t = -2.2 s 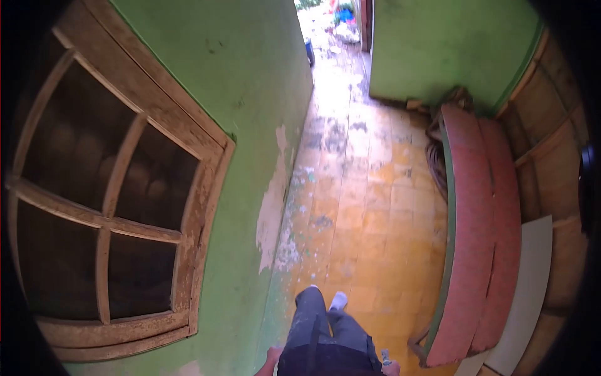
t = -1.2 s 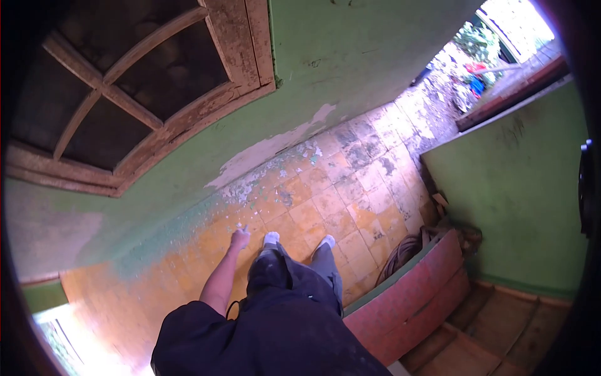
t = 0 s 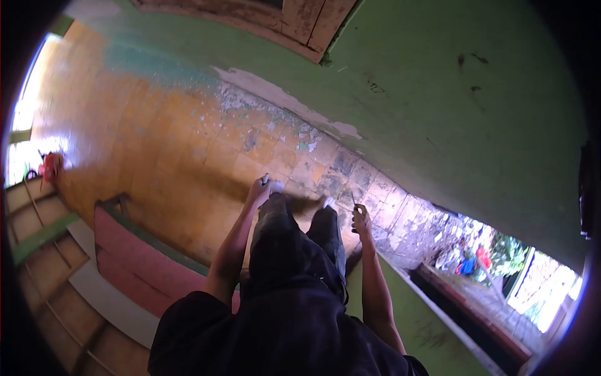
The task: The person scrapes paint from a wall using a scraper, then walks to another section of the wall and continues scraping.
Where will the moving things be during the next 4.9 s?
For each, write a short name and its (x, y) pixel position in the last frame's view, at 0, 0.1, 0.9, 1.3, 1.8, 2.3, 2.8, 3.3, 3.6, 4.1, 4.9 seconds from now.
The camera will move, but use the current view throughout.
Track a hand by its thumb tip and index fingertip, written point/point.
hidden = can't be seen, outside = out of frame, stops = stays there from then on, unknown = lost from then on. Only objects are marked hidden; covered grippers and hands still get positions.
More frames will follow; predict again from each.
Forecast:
black-handled scraper: (355, 204) (365, 199) (369, 150) (363, 152) (357, 151) (361, 150) (357, 148) (343, 141) (346, 145) (338, 141) (342, 141)
small pale metal scraper: (265, 179) (270, 185) (331, 228) (338, 228) (347, 190) (356, 144) (354, 144) (340, 161) (330, 187) (327, 187) (326, 191)
left hand: (271, 179)/(271, 184) (275, 186)/(277, 188) (331, 225)/(331, 225) (336, 223)/(338, 223) (348, 187)/(347, 187) (360, 144)/(363, 147) (355, 142)/(357, 144) (343, 159)/(340, 157) (331, 185)/(328, 184) (329, 185)/(326, 185) (328, 190)/(325, 188)
right hand: (353, 213)/(354, 206) (364, 206)/(365, 199) (367, 154)/(367, 149) (359, 154)/(361, 147) (359, 153)/(360, 144) (358, 152)/(357, 146) (354, 150)/(353, 143) (345, 146)/(345, 140) (344, 149)/(345, 143) (337, 144)/(336, 137) (341, 148)/(342, 140)

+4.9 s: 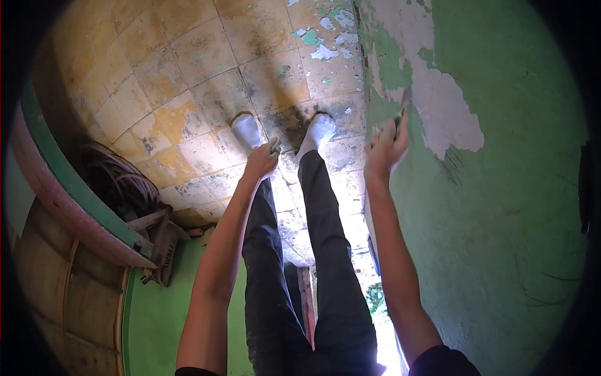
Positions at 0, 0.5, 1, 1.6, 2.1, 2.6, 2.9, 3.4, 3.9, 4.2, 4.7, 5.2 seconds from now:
black-handled scraper: (401, 113) (381, 125) (375, 95) (374, 87) (376, 94) (372, 77) (369, 62) (369, 58) (380, 72) (384, 85) (387, 101) (390, 99)
small pale metal scraper: (273, 147) (268, 144) (266, 145) (265, 142) (263, 142) (268, 143) (265, 142) (269, 140) (309, 92) (376, 71) (379, 108) (384, 108)
left hand: (278, 149)/(277, 137) (273, 146)/(271, 136) (273, 146)/(271, 136) (271, 143)/(269, 134) (271, 144)/(267, 137) (274, 143)/(271, 136) (272, 143)/(269, 134) (276, 141)/(273, 133) (319, 91)/(315, 91) (385, 75)/(382, 84) (382, 116)/(380, 102) (385, 122)/(391, 93)
right hand: (388, 122)/(402, 109) (371, 129)/(378, 126) (367, 99)/(372, 98) (364, 86)/(367, 88) (367, 90)/(368, 93) (361, 73)/(366, 76) (362, 64)/(363, 66) (361, 60)/(365, 58) (370, 75)/(377, 70) (380, 83)/(378, 72) (378, 163)/(385, 149) (372, 176)/(378, 161)

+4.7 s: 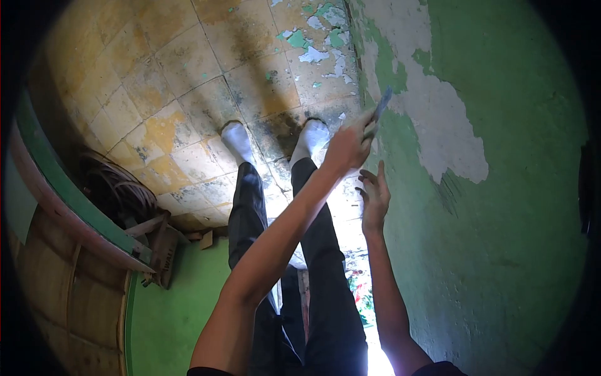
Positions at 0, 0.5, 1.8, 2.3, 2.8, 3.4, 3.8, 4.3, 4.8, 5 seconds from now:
black-handled scraper: (377, 111) (381, 109) (379, 118) (381, 123) (373, 96) (374, 98) (374, 92) (368, 97) (375, 116) (370, 114)
small pale metal scraper: (368, 119) (374, 119) (376, 112) (381, 116) (371, 91) (372, 92) (372, 85) (366, 89) (374, 109) (369, 108)
left hand: (372, 129)/(370, 112) (376, 136)/(382, 102) (387, 124)/(390, 111) (393, 118)/(387, 128) (385, 96)/(379, 110) (383, 98)/(375, 108) (382, 88)/(376, 97) (382, 96)/(375, 105) (387, 114)/(379, 121) (383, 114)/(375, 121)
right hand: (367, 181)/(377, 163) (361, 194)/(370, 175) (351, 213)/(361, 191) (353, 209)/(362, 187) (351, 210)/(362, 188) (355, 213)/(364, 191) (356, 210)/(365, 190) (359, 212)/(369, 192) (357, 214)/(366, 194) (355, 217)/(364, 197)

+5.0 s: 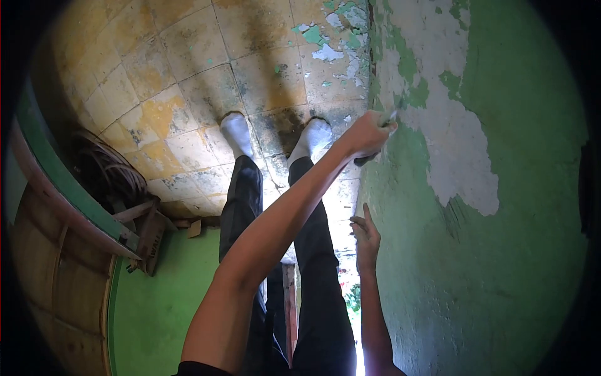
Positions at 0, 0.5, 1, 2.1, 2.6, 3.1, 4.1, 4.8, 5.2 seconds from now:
black-handled scraper: (384, 126) (387, 127) (387, 127) (391, 123) (401, 145) (398, 134) (407, 115) (409, 153) (403, 151)
small pale metal scraper: (384, 119) (385, 118) (384, 122) (389, 115) (397, 140) (396, 126) (407, 103) (408, 143) (401, 141)
left hand: (398, 127)/(388, 133) (400, 125)/(394, 133) (399, 130)/(391, 135) (403, 126)/(396, 133) (410, 144)/(397, 150) (414, 132)/(398, 141) (424, 116)/(415, 117) (418, 156)/(414, 150) (410, 154)/(405, 147)

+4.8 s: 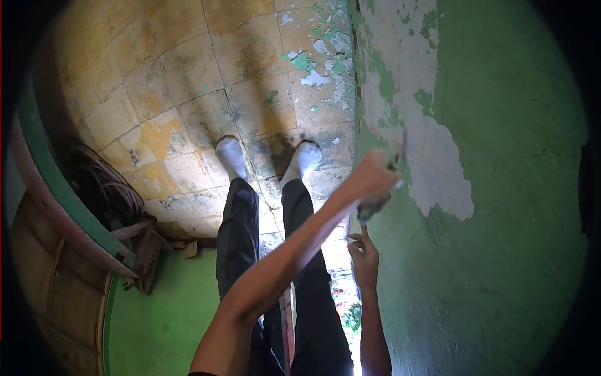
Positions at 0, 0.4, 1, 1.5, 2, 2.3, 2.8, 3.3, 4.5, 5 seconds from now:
black-handled scraper: (389, 169) (384, 168) (382, 162) (379, 143) (380, 139) (383, 135) (378, 106) (380, 120) (375, 114) (367, 85)
small pale metal scraper: (387, 160) (381, 159) (382, 153) (375, 134) (377, 131) (380, 126) (376, 96) (378, 111) (373, 105) (366, 74)
left hand: (398, 171)/(393, 166) (390, 170)/(386, 164) (391, 175)/(390, 168) (388, 151)/(386, 146) (391, 150)/(389, 138) (392, 141)/(388, 116) (386, 115)/(385, 104) (389, 128)/(387, 120) (383, 125)/(383, 119) (377, 93)/(375, 85)
right hand: (351, 245)/(363, 221) (347, 248)/(357, 224) (393, 254)/(404, 221) (398, 267)/(405, 230) (397, 265)/(406, 228) (398, 263)/(407, 228) (392, 263)/(402, 227) (390, 266)/(401, 228) (390, 264)/(403, 227) (388, 268)/(396, 231)

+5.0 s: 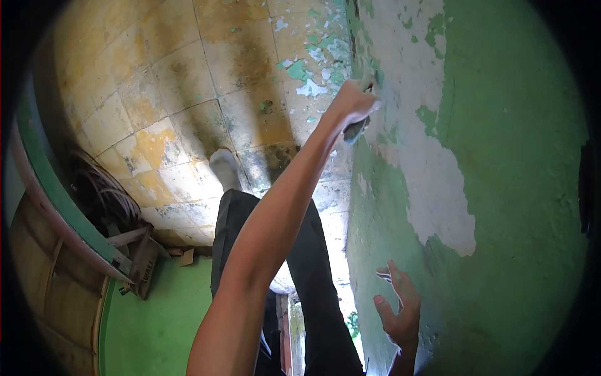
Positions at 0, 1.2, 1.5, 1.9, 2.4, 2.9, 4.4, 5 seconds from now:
black-handled scraper: (364, 98) (374, 131) (365, 153) (346, 231) (370, 243) (363, 228) (359, 185) (366, 231)
small pale metal scraper: (363, 86) (372, 118) (364, 127) (334, 208) (275, 209) (264, 210) (264, 213) (372, 202)
left hand: (376, 107)/(374, 98) (388, 134)/(384, 131) (376, 126)/(371, 137) (348, 207)/(354, 221) (286, 213)/(282, 223) (273, 213)/(266, 223) (277, 218)/(267, 225) (378, 209)/(377, 196)
right hand: (379, 299)/(390, 261) (371, 296)/(382, 258) (370, 289)/(382, 255) (342, 249)/(355, 222) (361, 255)/(370, 244) (354, 235)/(368, 225) (352, 191)/(364, 184) (353, 239)/(365, 220)

